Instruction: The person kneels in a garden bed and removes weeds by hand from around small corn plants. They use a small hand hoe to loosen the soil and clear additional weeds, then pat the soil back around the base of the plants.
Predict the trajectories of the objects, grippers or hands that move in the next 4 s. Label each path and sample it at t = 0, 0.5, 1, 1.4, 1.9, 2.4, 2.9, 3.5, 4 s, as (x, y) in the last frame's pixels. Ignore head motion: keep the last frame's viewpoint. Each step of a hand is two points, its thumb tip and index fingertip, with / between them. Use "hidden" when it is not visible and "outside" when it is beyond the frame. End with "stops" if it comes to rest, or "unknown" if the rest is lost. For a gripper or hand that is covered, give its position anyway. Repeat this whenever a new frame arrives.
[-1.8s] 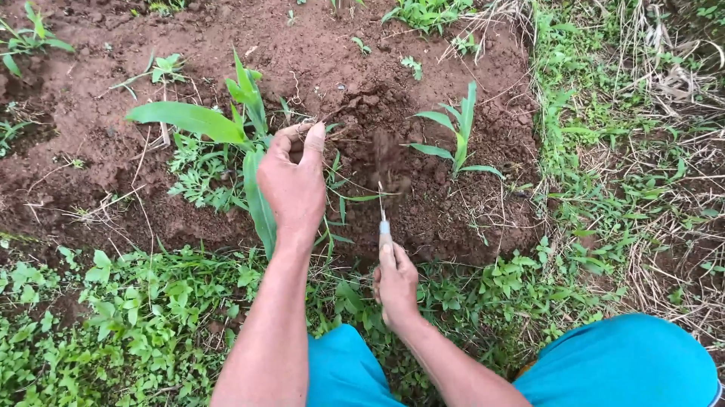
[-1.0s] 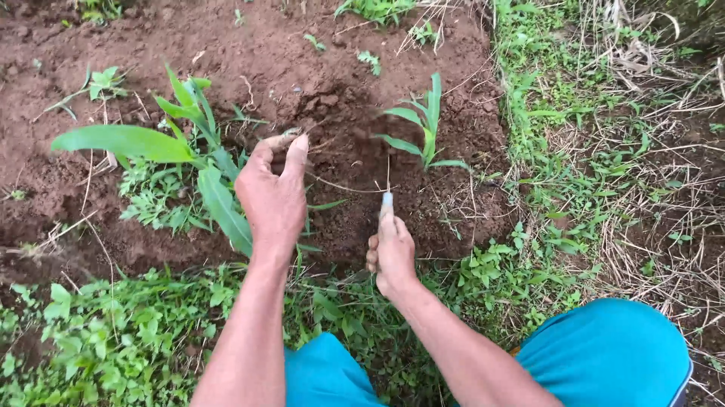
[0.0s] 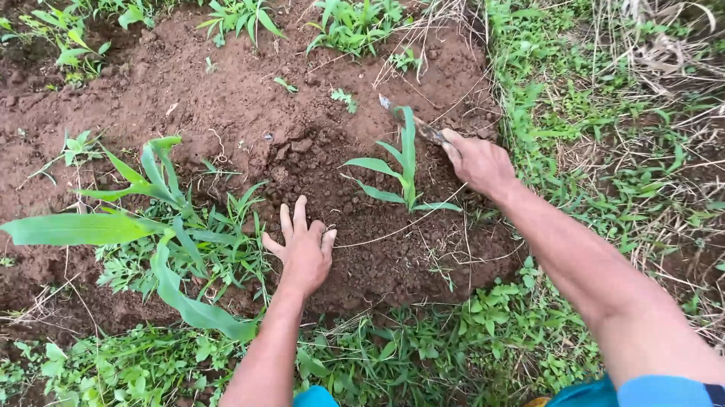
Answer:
wooden-handled weeding blade: (436, 137) (455, 165) (486, 162) (461, 171) (451, 147) (319, 131) stops
long thin dry stem: (402, 230) (402, 230) (402, 230) (402, 230) (437, 302) hidden hidden hidden (416, 296)
long-bladed grass weed clump: (240, 220) (240, 220) (240, 220) (240, 220) (240, 220) (240, 220) (251, 237) (264, 202) (252, 262)
left hand: (333, 232)/(327, 233) (334, 232)/(327, 232) (335, 231)/(327, 232) (340, 231)/(331, 234) (380, 304)/(367, 289) (360, 283)/(368, 259) (328, 296)/(330, 273) (228, 282)/(230, 274) (273, 258)/(262, 247)
right hand: (451, 150)/(441, 138) (468, 166)/(456, 156) (496, 170)/(488, 163) (463, 185)/(458, 169) (436, 196)/(439, 132) (296, 237)/(264, 197) (226, 260)/(236, 223) (262, 203)/(263, 207) (244, 274)/(257, 269)

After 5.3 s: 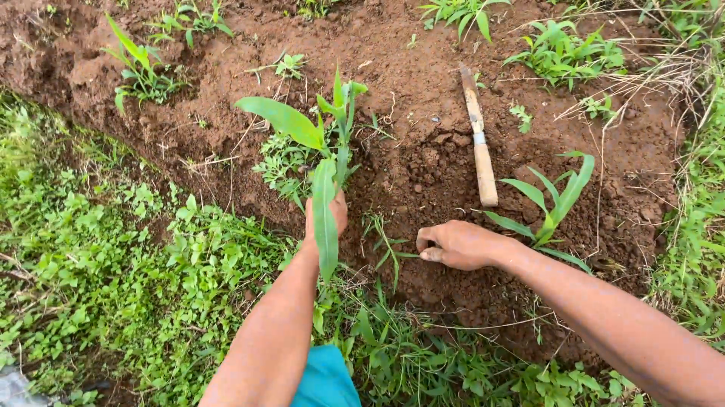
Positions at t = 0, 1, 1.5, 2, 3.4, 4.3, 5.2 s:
small weed clump with soil: (334, 181) (301, 164) hidden hidden hidden hidden hidden
thin weed sprig with soil: hidden hidden (320, 175) (274, 167) hidden hidden hidden
feathery-leaved weed clump: (283, 164) (283, 164) (283, 164) (283, 164) (283, 164) (288, 147) (288, 155)
left hand: (341, 197)/(338, 211) (299, 158)/(305, 162) (358, 183)/(339, 187) (280, 175)/(279, 179) (331, 182)/(341, 199) (286, 180)/(287, 178) (303, 192)/(293, 192)
right hand: (425, 253)/(422, 254) (419, 252)/(427, 256) (419, 254)/(426, 256) (419, 253)/(426, 253) (419, 252)/(425, 255) (391, 222)/(385, 200) (405, 225)/(379, 205)

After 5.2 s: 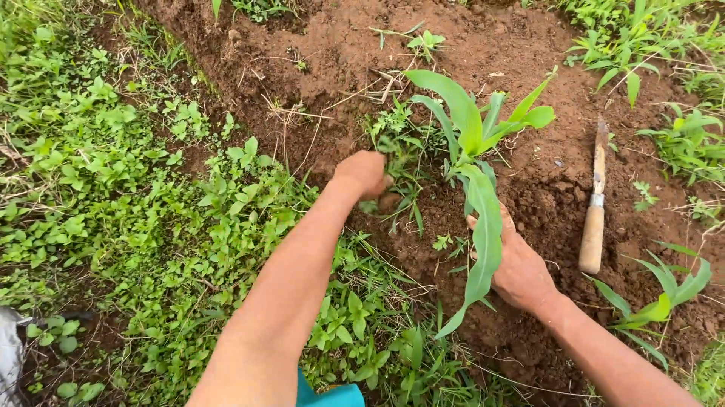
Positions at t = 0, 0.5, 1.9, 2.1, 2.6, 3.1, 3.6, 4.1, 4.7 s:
wooden-handled weeding blade: (597, 196) (597, 196) (597, 196) (597, 196) (597, 196) (633, 188) (422, 237) (428, 232) (414, 222)
feathery-leaved weed clump: (397, 141) (416, 136) hidden hidden hidden hidden hidden hidden hidden
small grass tuft: hidden (377, 117) (379, 122) (368, 126) (352, 150) (348, 158) stops
left hand: (393, 186)/(376, 180) (398, 148)/(399, 136) (392, 142)/(383, 135) (383, 144)/(367, 130) (368, 166)/(352, 152) (365, 181)/(352, 160) (367, 183)/(351, 167) (369, 180)/(361, 167) (370, 187)/(357, 171)
right hand: (492, 260)/(473, 230) (499, 252)/(469, 221) (494, 257)/(473, 216) (496, 255)/(472, 218) (538, 205)/(580, 174) (628, 203)/(635, 203) (436, 272)/(425, 227) (441, 265)/(429, 235) (438, 259)/(427, 235)

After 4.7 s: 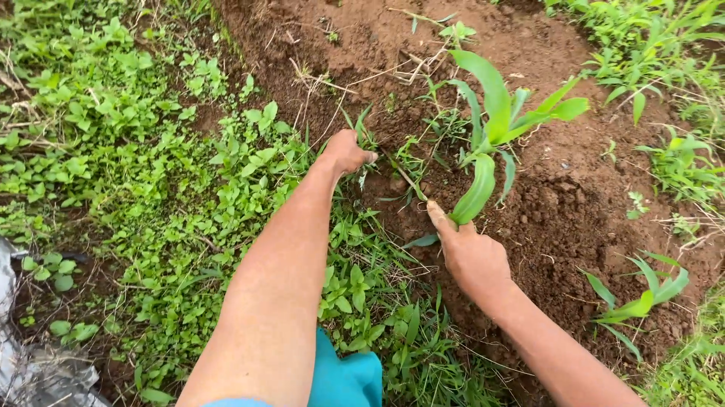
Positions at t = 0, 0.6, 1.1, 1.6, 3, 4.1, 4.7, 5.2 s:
wooden-handled weeding blade: (425, 200) (502, 236) (525, 319) (528, 318) (548, 361) (529, 357) (534, 347) (551, 349)
small grass tuft: (362, 136) (316, 138) hidden hidden hidden hidden hidden hidden
wispy grass weed bunch: (444, 124) (444, 124) (444, 124) (444, 124) (450, 119) (419, 105) (401, 55) (377, 92)
left hand: (380, 165)/(368, 150) (318, 163)/(323, 164) (400, 180)/(413, 132) (407, 161)/(404, 168) (426, 134)/(437, 105) (441, 127)/(440, 132) (395, 54)/(401, 58) (442, 155)/(430, 162)
right hand: (445, 237)/(436, 214) (512, 255)/(498, 219) (533, 332)/(515, 301) (530, 333)/(509, 300) (561, 390)/(538, 352) (547, 381)/(522, 350) (545, 376)/(521, 343) (534, 366)/(508, 333)

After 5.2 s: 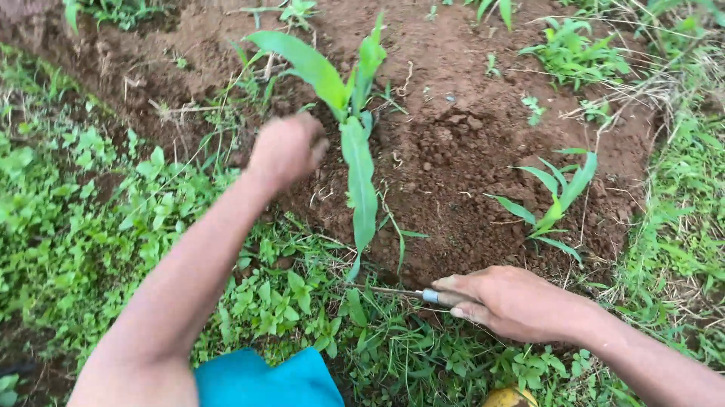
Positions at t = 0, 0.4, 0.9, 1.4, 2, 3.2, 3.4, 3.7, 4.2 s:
wooden-handled weeding blade: (427, 295) (439, 300) (444, 299) (448, 295) (444, 296) (458, 291) (448, 292) (446, 290) (480, 254)
left hand: (323, 138)/(315, 148) (379, 196)/(371, 192) (377, 182)/(376, 187) (312, 190)/(319, 188) (300, 219)/(282, 213) (381, 197)/(371, 183) (393, 149)/(402, 126) (371, 109)/(383, 105) (365, 181)/(351, 188)
right hand: (455, 310)/(431, 286) (467, 314)/(442, 291) (473, 309)/(458, 300) (472, 306)/(462, 303) (470, 305)/(458, 299) (487, 304)/(470, 291) (474, 302)/(457, 290) (474, 305)/(448, 287) (509, 277)/(487, 249)

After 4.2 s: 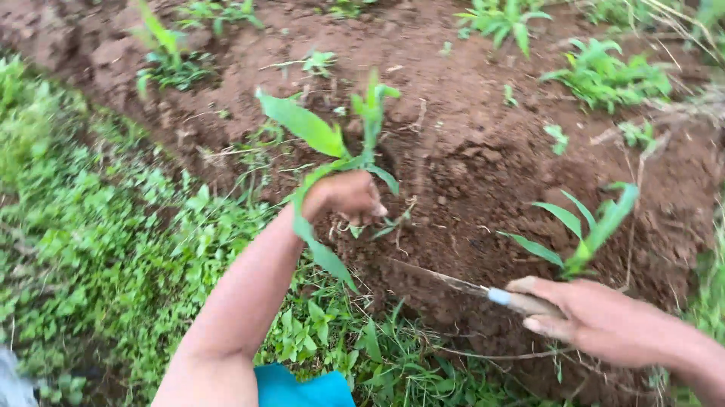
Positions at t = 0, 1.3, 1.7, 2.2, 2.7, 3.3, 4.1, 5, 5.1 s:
wooden-handled weeding blade: (495, 295) (525, 302) (529, 282) (480, 186) (464, 195) (483, 228) (418, 238) (430, 143) (425, 147)
left hand: (384, 214)/(370, 221) (343, 119)/(321, 127) (325, 130)/(328, 125) (310, 143)/(297, 133) (322, 164)/(309, 139) (325, 182)/(314, 158) (333, 182)/(318, 154) (342, 189)/(319, 151) (342, 189)/(319, 152)
right hand: (525, 323)/(505, 290) (549, 329)/(536, 297) (550, 314)/(541, 279) (482, 204)/(484, 182) (470, 205)/(471, 191) (491, 252)/(489, 230) (411, 270)/(425, 238) (438, 160)/(436, 143) (438, 168)/(432, 149)

